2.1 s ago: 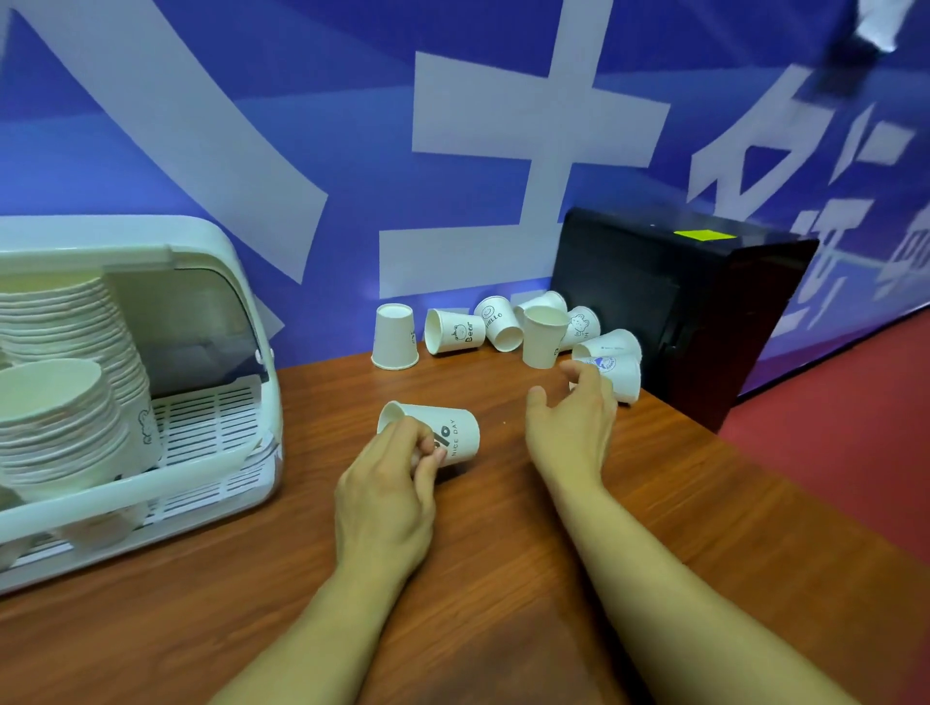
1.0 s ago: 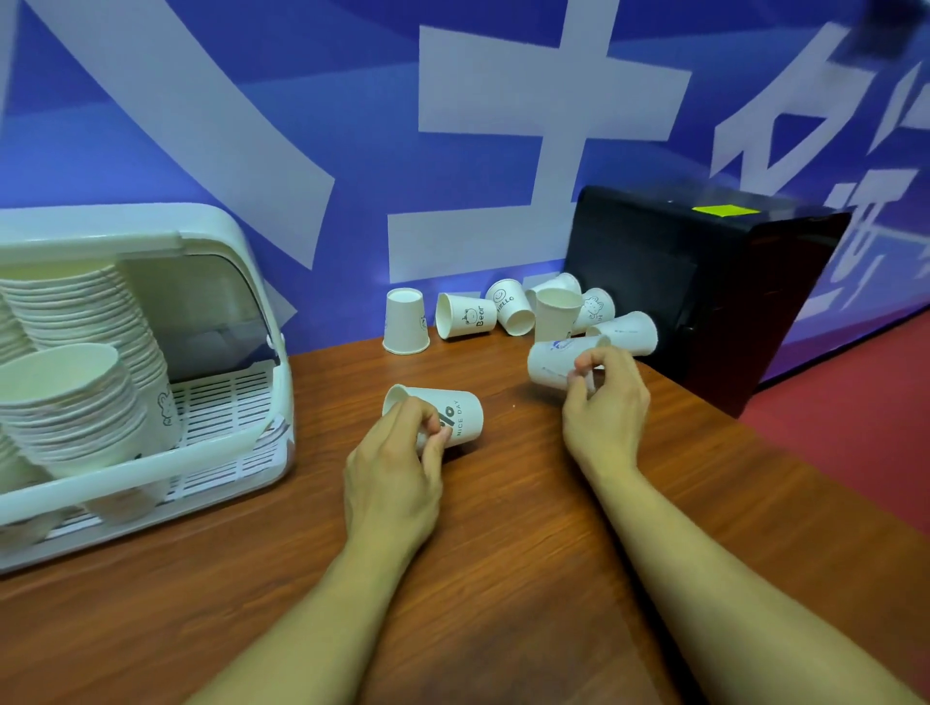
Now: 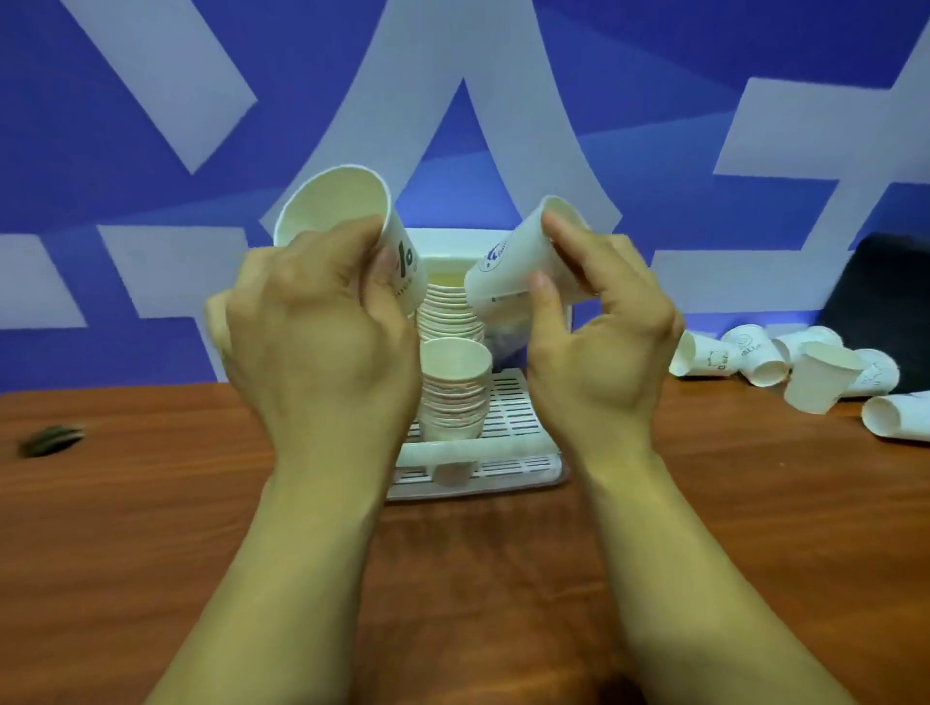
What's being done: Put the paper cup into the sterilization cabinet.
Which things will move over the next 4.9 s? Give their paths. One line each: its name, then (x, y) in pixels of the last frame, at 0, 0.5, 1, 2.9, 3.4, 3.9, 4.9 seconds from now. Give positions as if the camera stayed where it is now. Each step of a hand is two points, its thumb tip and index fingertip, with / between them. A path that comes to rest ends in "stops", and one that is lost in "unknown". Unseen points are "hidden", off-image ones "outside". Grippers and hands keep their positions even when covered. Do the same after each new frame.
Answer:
white paper cup with percent sign: (353, 240) (359, 290) (351, 315) hidden hidden hidden hidden
white paper cup with blue logo: (526, 265) (453, 335) (455, 358) hidden hidden hidden hidden
white paper cup with blue logo: (644, 351) (644, 351) (644, 351) (644, 351) (644, 351) (677, 372) (670, 378)
left hand: (378, 239)/(388, 226) (384, 292)/(401, 287) (363, 331)/(371, 328) (731, 494)/(738, 455) (683, 359)/(669, 322) (702, 370)/(675, 337) (675, 386)/(673, 396)
right hand: (547, 274)/(557, 217) (463, 349)/(430, 323) (432, 383)/(420, 359) (756, 446)/(756, 415) unknown

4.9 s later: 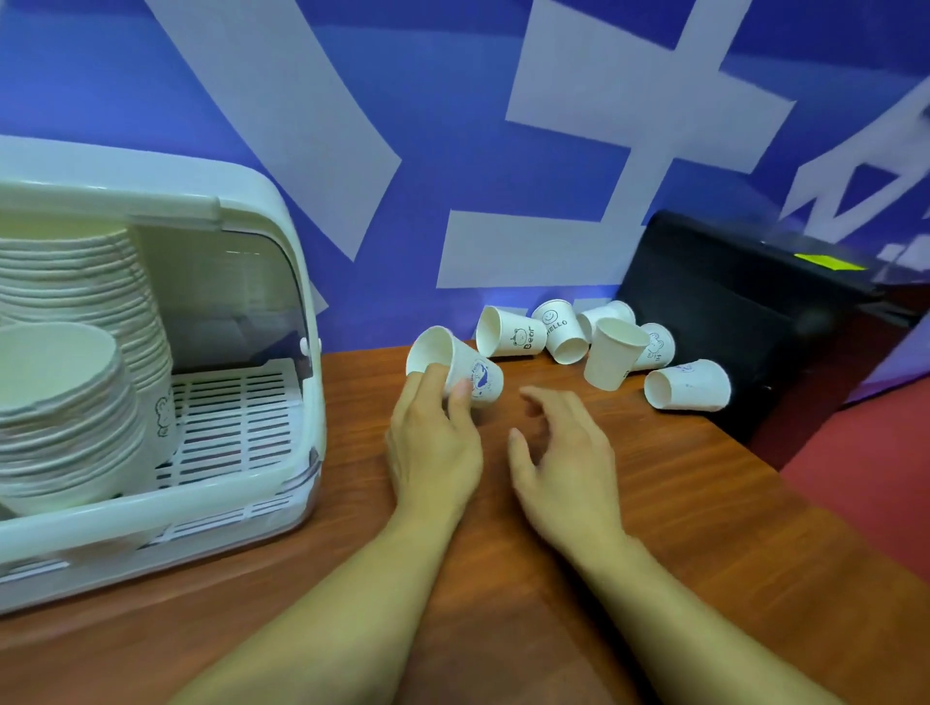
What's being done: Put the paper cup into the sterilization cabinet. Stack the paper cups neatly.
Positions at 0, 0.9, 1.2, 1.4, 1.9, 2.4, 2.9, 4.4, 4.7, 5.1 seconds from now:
white paper cup with blue logo: (456, 368) (447, 363) (454, 372) (275, 327) hidden outside outside hidden hidden hidden
white paper cup with bear print: (510, 333) (519, 356) (565, 353) (487, 305) (41, 152) outside (43, 353) hidden hidden hidden
left hand: (456, 380)/(454, 393) (447, 380)/(449, 393) (470, 404)/(469, 428) (280, 380)/(275, 416) unknown
right hand: (515, 430)/(518, 386) (528, 392)/(527, 392) (550, 394)/(568, 397) (461, 367)/(483, 368) outside outside outside (516, 462)/(530, 403) (609, 419)/(622, 386) (636, 407)/(656, 379)

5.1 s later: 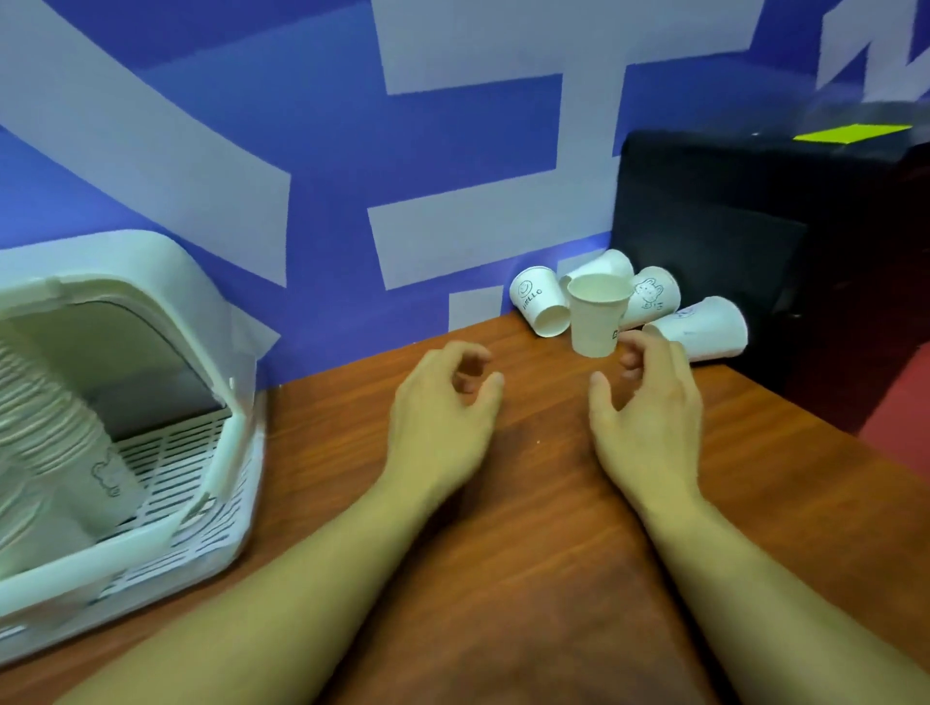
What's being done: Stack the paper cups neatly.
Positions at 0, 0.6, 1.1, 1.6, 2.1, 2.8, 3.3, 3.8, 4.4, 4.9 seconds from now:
white paper cup with hello smiley: (541, 301) (544, 297) (542, 312) (517, 355) (511, 352) (233, 391) outside outside outside outside
white paper cup with bear print: (597, 314) (597, 314) (597, 314) (597, 314) (594, 314) (459, 313) outside outside outside (0, 428)
left hand: (501, 372)/(495, 359) (549, 282)/(506, 286) (535, 293)/(519, 291) (536, 370)/(530, 364) (528, 372)/(522, 367) (271, 448)/(263, 433) outside outside outside outside
right hand: (602, 377)/(620, 338) (592, 376)/(623, 334) (591, 374)/(623, 335) (587, 384)/(611, 342) (590, 335)/(591, 293) (388, 396)/(372, 334) outside outside outside outside

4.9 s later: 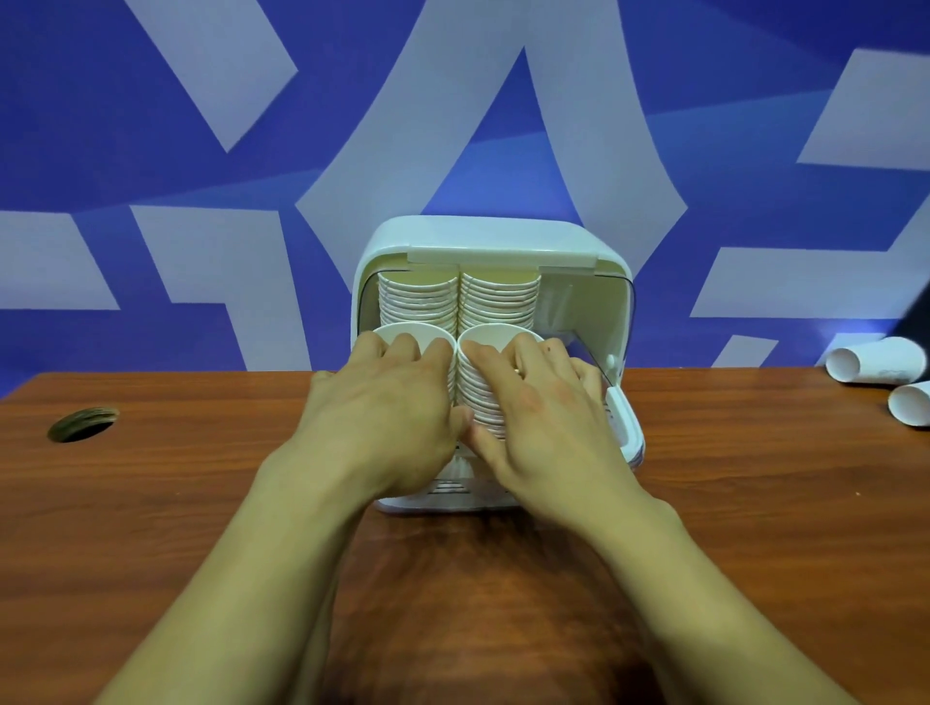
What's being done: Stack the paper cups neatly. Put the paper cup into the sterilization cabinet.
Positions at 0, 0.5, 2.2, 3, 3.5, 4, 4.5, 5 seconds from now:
white paper cup with blue logo and small text: outside outside outside outside (918, 437) (925, 434) (833, 412) (624, 297)
white paper cup with cartoon cat: (911, 404) (911, 404) (911, 404) (911, 404) outside (923, 384) (807, 367) (526, 245)
left hand: (475, 402)/(441, 378) (508, 334)/(469, 314) (862, 440)/(873, 420) (885, 440)/(906, 440) outside (926, 383)/(929, 374) (883, 394)/(854, 392) (599, 264)/(563, 291)
right hand: (461, 415)/(466, 347) (494, 419)/(509, 310) outside outside outside outside (897, 416)/(885, 420) (709, 278)/(691, 277)

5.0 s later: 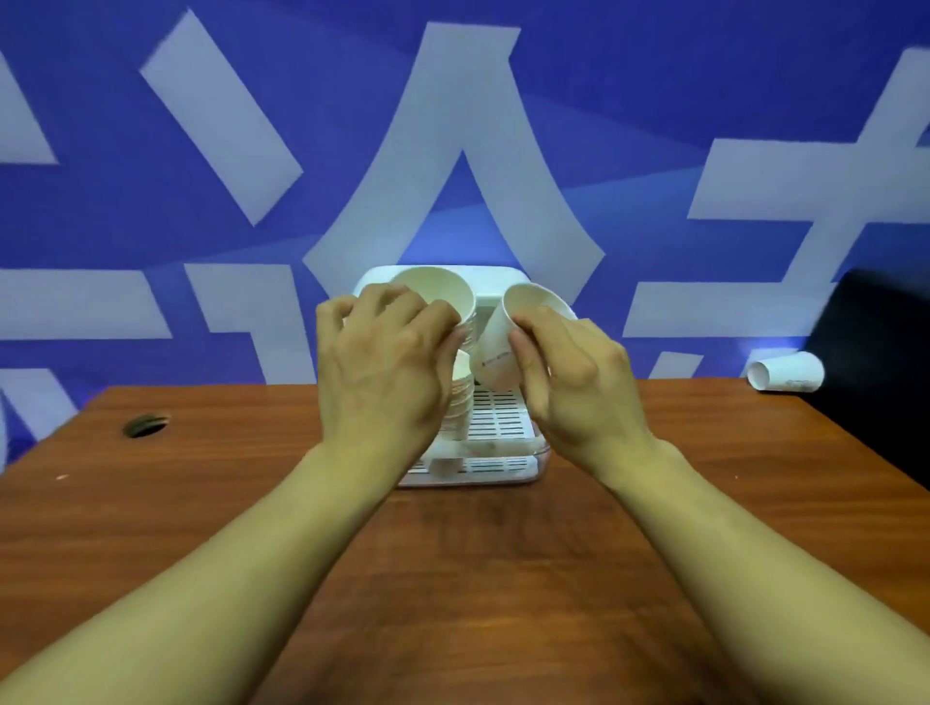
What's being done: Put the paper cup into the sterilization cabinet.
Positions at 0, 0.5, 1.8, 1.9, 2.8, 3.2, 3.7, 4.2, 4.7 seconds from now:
white paper cup with blue logo and small text: (516, 331) (444, 320) (438, 361) (439, 361) hidden hidden hidden hidden hidden
white paper cup with cartoon cat: (433, 305) (353, 304) (376, 361) (374, 360) hidden hidden hidden hidden hidden
white paper cup with small dark print: (786, 372) (786, 372) (786, 372) (786, 372) (786, 372) (786, 372) (762, 371) (762, 379) (720, 380)
left hand: (457, 322)/(441, 337) (376, 315)/(365, 323) (390, 375)/(382, 400) (392, 379)/(389, 389) (702, 472)/(705, 451) (724, 420)/(727, 404) (701, 416)/(704, 400) (700, 417)/(704, 404) (693, 417)/(696, 405)
right hand: (522, 329)/(520, 327) (429, 342)/(431, 348) (416, 423)/(428, 386) (417, 421)/(426, 377) (729, 451)/(745, 422) (737, 396)/(760, 378) (759, 361)/(766, 377) (747, 365)/(796, 356) (726, 380)/(722, 379)

